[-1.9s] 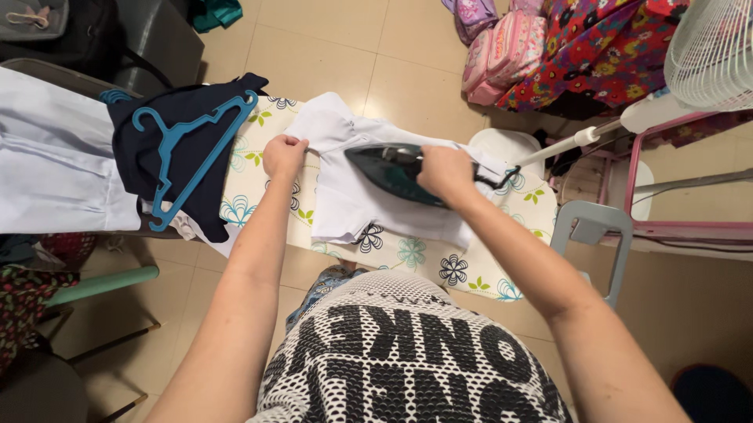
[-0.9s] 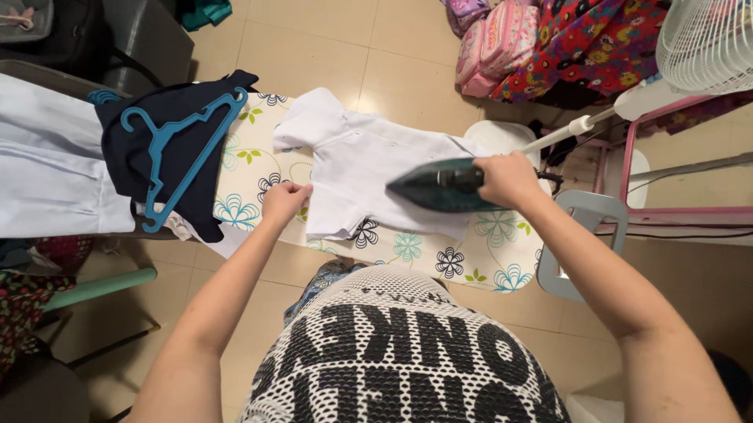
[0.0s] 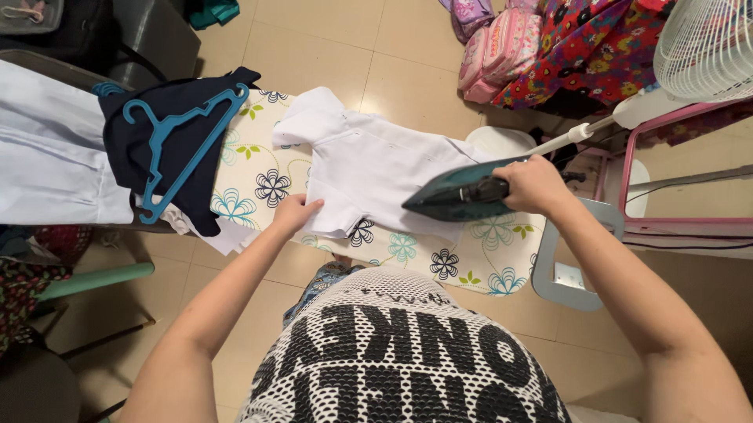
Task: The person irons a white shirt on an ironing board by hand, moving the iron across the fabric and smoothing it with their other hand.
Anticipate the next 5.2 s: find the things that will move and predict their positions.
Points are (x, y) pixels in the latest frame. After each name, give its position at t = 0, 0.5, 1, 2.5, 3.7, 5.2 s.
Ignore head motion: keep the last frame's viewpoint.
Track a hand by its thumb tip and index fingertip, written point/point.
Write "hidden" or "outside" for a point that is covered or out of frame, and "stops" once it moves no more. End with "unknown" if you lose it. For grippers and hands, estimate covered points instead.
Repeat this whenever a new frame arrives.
dark teal steam iron: (466, 194) (460, 210) (476, 175) (510, 116) (493, 123) (438, 182)
white short-sleeved shirt: (376, 172) (377, 179) (370, 179) (384, 182) (386, 192) (371, 194)
left hand: (322, 204)/(315, 208) (314, 228)/(313, 230) (279, 155)/(262, 156) (438, 252)/(440, 238) (294, 169)/(267, 175) (322, 121)/(305, 91)
right hand: (509, 197)/(501, 188) (500, 210)/(495, 202) (514, 180)/(515, 166) (547, 119)/(551, 100) (527, 119)/(530, 100) (474, 183)/(476, 176)

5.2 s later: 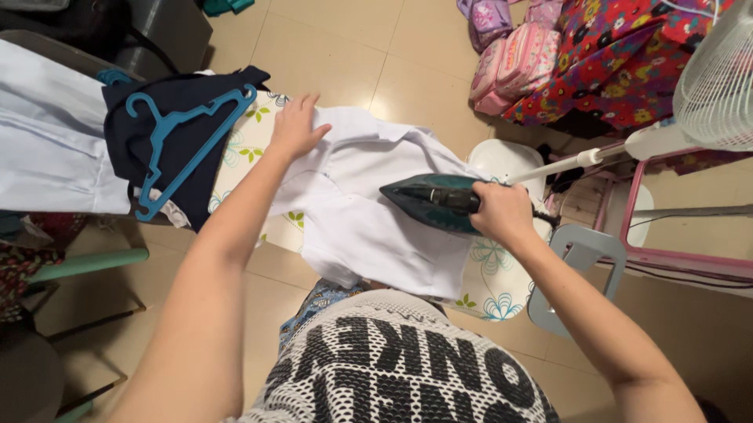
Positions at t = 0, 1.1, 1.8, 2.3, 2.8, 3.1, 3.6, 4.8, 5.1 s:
dark teal steam iron: (440, 202) (424, 197) (398, 183) (401, 187) (401, 189) (377, 179) (382, 180) (434, 197) (452, 202)
left hand: (328, 128)/(313, 97) (297, 151)/(266, 148) (286, 162)/(283, 166) (283, 156)/(277, 156) (282, 160)/(278, 162) (281, 161)/(276, 163) (283, 162)/(274, 162) (285, 162)/(276, 162) (276, 169)/(269, 174)
right hand: (476, 207)/(479, 201) (457, 208)/(462, 201) (427, 188)/(428, 179) (432, 191)/(433, 183) (431, 190)/(432, 183) (410, 183)/(410, 175) (413, 184)/(414, 176) (470, 201)/(469, 193) (489, 206)/(488, 196)

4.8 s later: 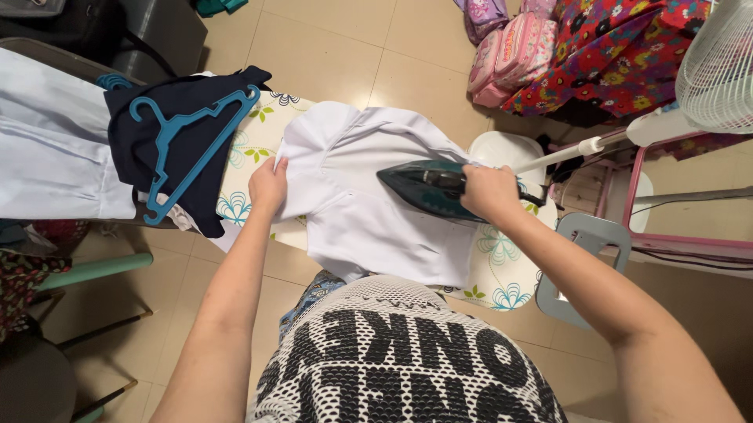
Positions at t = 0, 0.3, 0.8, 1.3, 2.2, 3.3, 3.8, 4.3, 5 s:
dark teal steam iron: (434, 188) (453, 192) (497, 145) (534, 116) (524, 108) (555, 84) (549, 89) (489, 126) (492, 137)
left hand: (284, 160)/(275, 160) (275, 167)/(269, 172) (330, 136)/(320, 116) (368, 129)/(370, 116) (358, 186)/(369, 185) (476, 196)/(476, 189) (321, 135)/(313, 121) (287, 142)/(283, 134) (277, 162)/(280, 155)
right hand: (471, 191)/(469, 183) (490, 195)/(489, 185) (526, 154)/(533, 133) (562, 130)/(572, 117) (553, 114)/(563, 100) (593, 85)/(602, 73) (589, 92)/(595, 75) (525, 126)/(528, 107) (526, 138)/(531, 121)

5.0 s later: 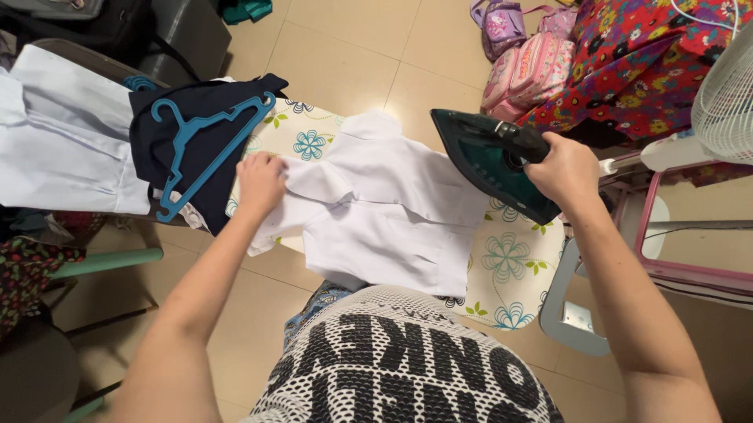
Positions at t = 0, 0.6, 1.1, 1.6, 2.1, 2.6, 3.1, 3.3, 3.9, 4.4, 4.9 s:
dark teal steam iron: (497, 161) (492, 168) (452, 168) (397, 178) (418, 176) (441, 178) (439, 180) (437, 174) (434, 172) (440, 178) (435, 175)
left hand: (283, 176)/(287, 170) (320, 162)/(301, 159) (314, 162)/(299, 161) (307, 161)/(297, 163) stops
right hand: (531, 164)/(536, 147) (527, 172)/(533, 151) (484, 174)/(488, 157) (430, 180)/(428, 172) (452, 177)/(449, 168) (476, 178)/(467, 167) (473, 178)/(465, 166) (470, 172)/(465, 161) stops

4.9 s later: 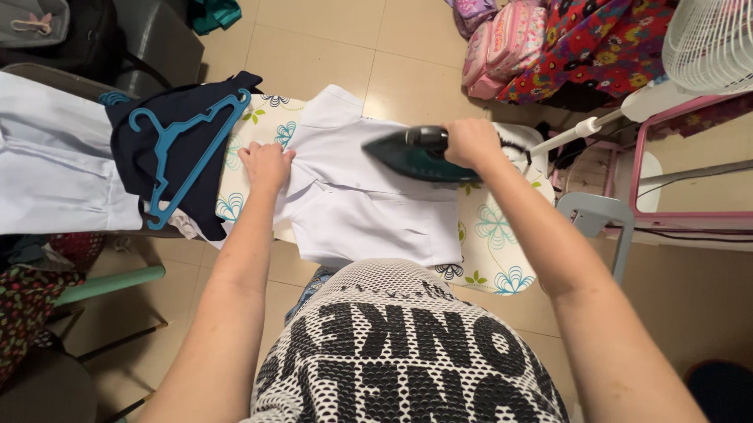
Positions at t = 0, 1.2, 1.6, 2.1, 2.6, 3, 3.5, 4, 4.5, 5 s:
dark teal steam iron: (421, 153) (397, 148) (353, 145) (350, 148) (345, 151) (344, 157) (346, 155) (354, 160) (359, 158) (363, 166)
white short-sleeved shirt: (369, 190) (369, 190) (368, 194) (368, 193) (367, 195) (368, 196) (370, 197) (377, 200) (382, 203) (383, 204)
left hand: (293, 153)/(280, 156) (287, 154)/(275, 149) (279, 165)/(272, 162) (279, 170)/(273, 167) (279, 171)/(273, 168) (280, 171)/(274, 166) (283, 171)/(278, 167) (288, 172)/(281, 168) (293, 174)/(288, 170) (294, 175)/(289, 172)
right hand: (453, 145)/(445, 133) (427, 141)/(419, 131) (381, 136)/(378, 130) (379, 144)/(375, 138) (375, 143)/(370, 136) (372, 147)/(368, 141) (372, 147)/(370, 141) (385, 150)/(380, 142) (391, 150)/(389, 144) (394, 157)/(391, 151)

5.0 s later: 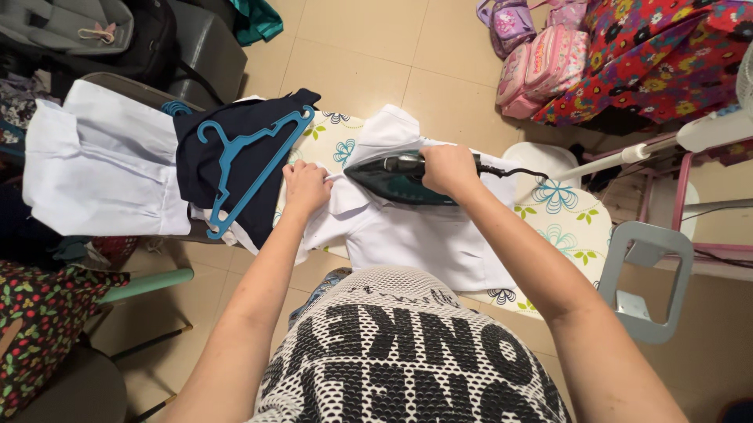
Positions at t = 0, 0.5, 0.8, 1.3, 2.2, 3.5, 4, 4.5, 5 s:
dark teal steam iron: (400, 177) (400, 172) (416, 166) (466, 171) (492, 154) (506, 167) (520, 149) (455, 128) (434, 159)
white short-sleeved shirt: (414, 215) (414, 213) (411, 211) (401, 207) (385, 199) (392, 205) stops
left hand: (330, 182)/(325, 179) (330, 183)/(325, 178) (325, 181)/(320, 177) (311, 179)/(306, 176) (290, 185)/(285, 184) (293, 201)/(289, 200) (300, 203)/(292, 195) (334, 168)/(320, 171) (326, 174)/(316, 183)
right hand: (431, 170)/(428, 164) (430, 168)/(427, 162) (450, 164)/(443, 155) (505, 170)/(499, 160) (528, 152)/(524, 134) (544, 163)/(534, 150) (556, 144)/(550, 130) (490, 125)/(487, 105) (469, 152)/(461, 141)

